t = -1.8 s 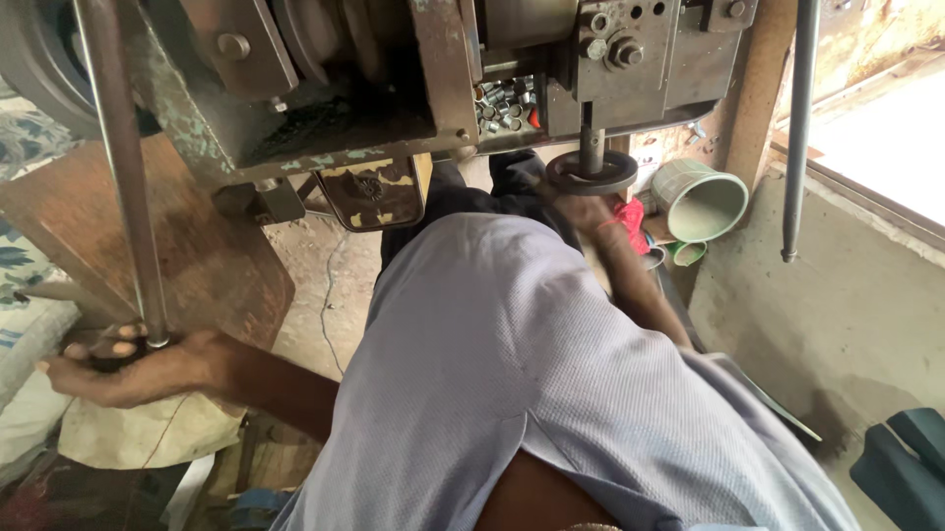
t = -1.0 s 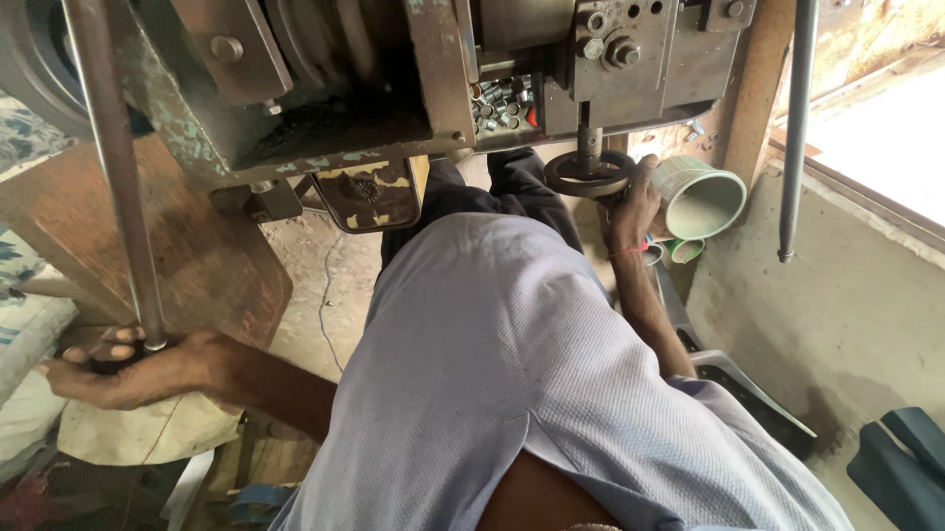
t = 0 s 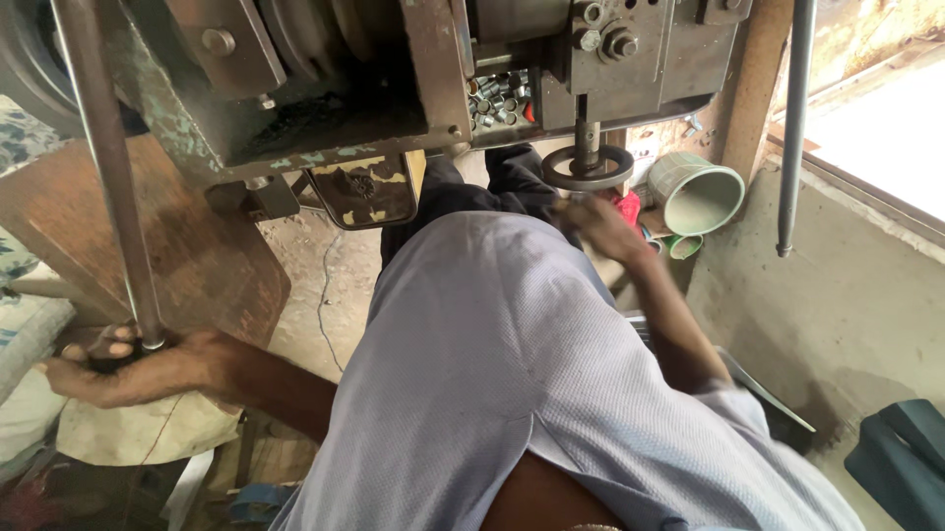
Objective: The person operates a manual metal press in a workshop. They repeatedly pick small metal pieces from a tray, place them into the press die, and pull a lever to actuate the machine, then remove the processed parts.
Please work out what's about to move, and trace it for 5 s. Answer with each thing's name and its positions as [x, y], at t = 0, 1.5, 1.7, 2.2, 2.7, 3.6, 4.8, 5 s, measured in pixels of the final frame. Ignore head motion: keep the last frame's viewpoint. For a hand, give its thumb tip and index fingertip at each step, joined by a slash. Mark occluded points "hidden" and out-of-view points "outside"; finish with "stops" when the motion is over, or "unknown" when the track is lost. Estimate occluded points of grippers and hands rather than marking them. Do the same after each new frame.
long steel lever with black knob: [115, 178] [114, 174] [117, 168] [106, 161] [109, 161] [111, 169] [123, 170] [122, 170]
left hand: [52, 372]/[82, 349] [50, 375]/[82, 351] [52, 369]/[86, 349] [46, 369]/[74, 345] [45, 368]/[83, 348] [54, 376]/[58, 346] [62, 371]/[79, 350] [45, 374]/[75, 353]
right hand: [567, 206]/[564, 203] [664, 152]/[614, 165] [618, 167]/[592, 176] [577, 202]/[574, 211] [550, 190]/[547, 185] [664, 156]/[612, 163] [579, 180]/[562, 169] [564, 204]/[554, 189]

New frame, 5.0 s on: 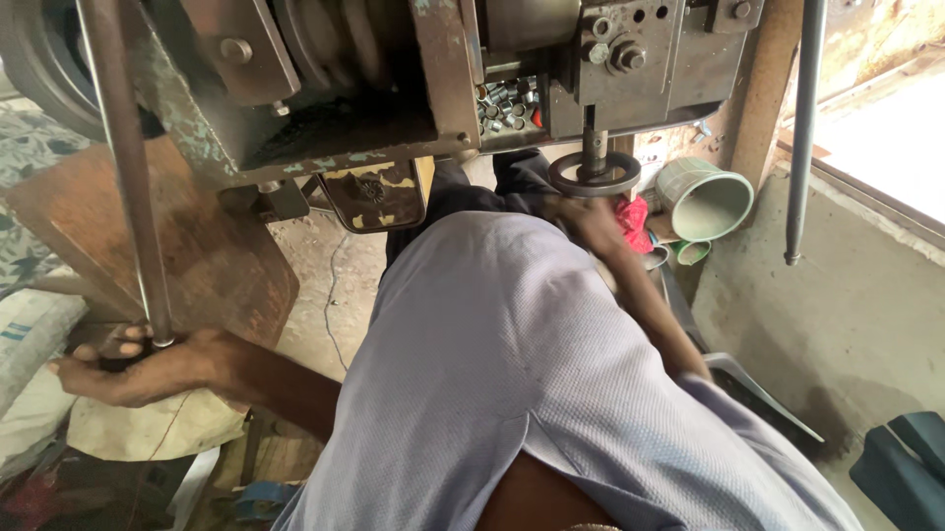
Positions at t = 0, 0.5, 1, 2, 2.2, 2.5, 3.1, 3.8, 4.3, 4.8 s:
long steel lever with black knob: [131, 177] [128, 179] [127, 179] [108, 148] [109, 149] [108, 143] [120, 150] [107, 154] stops
left hand: [59, 379]/[87, 357] [61, 385]/[95, 363] [67, 388]/[66, 359] [53, 378]/[84, 353] [57, 376]/[88, 356] [54, 373]/[89, 358] [53, 378]/[91, 359] [43, 377]/[69, 358] [46, 380]/[69, 356] [43, 373]/[78, 358]
right hand: [569, 206]/[559, 191] [611, 177]/[588, 187] [666, 160]/[616, 167] [606, 176]/[591, 185] [551, 174]/[556, 172] [585, 207]/[574, 210] [580, 196]/[578, 180] [652, 159]/[607, 160] [662, 153]/[614, 180] [596, 178]/[590, 182]

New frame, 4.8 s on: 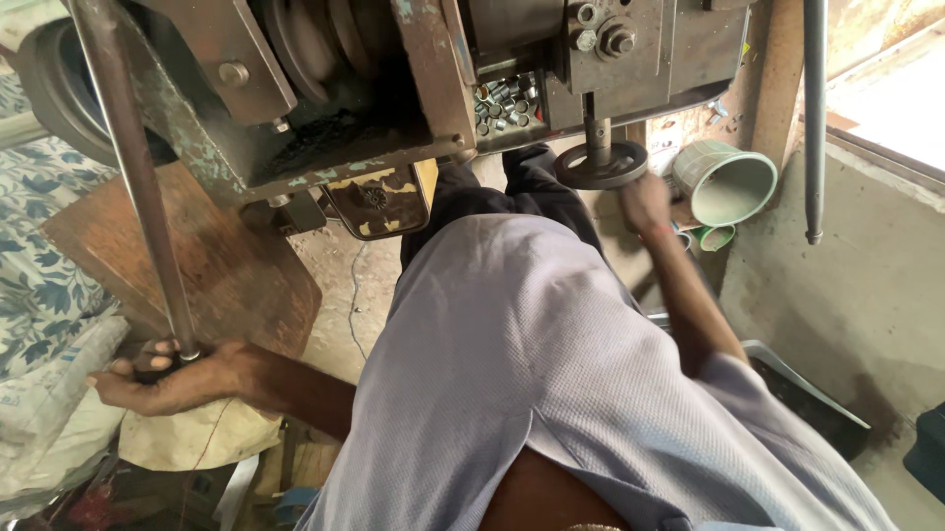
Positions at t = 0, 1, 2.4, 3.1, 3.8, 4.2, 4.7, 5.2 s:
long steel lever with black knob: [139, 183] [151, 186] [141, 186] [148, 185] [146, 188] [141, 195] [146, 207] [151, 198]
left hand: [97, 385]/[126, 370] [101, 386]/[126, 365] [102, 386]/[132, 369] [104, 385]/[129, 366] [106, 389]/[103, 364] [102, 393]/[123, 371] stops
right hand: [611, 172]/[606, 177] [585, 169]/[584, 173] [624, 180]/[614, 196] [595, 188]/[585, 187] [680, 145]/[627, 157] [671, 142]/[626, 175] [623, 174]/[613, 178] [585, 173]/[576, 162]

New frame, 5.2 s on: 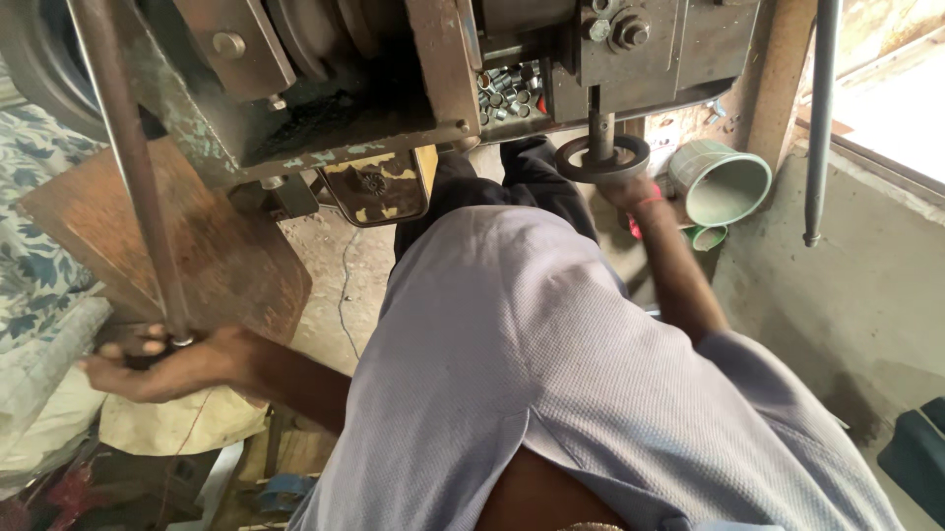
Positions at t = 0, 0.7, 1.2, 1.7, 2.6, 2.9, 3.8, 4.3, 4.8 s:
right hand: [584, 173]/[576, 161] [645, 162]/[608, 170] [681, 146]/[628, 166] [596, 171]/[596, 176] [617, 179]/[610, 174] [597, 174]/[582, 188] [617, 166]/[601, 202] [583, 194]/[576, 194] [574, 191]/[570, 187]

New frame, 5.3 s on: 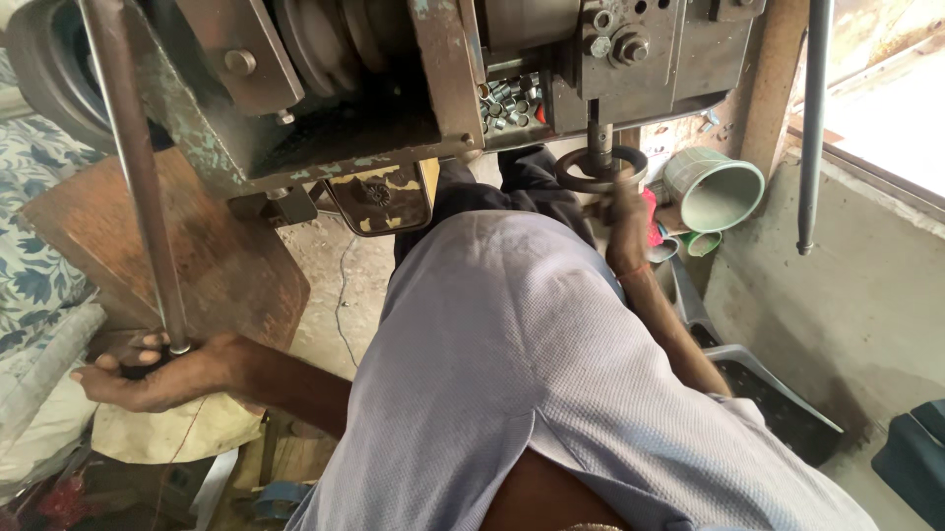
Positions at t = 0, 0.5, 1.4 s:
right hand: [621, 171]/[596, 189] [679, 154]/[625, 168] [563, 199]/[559, 192]

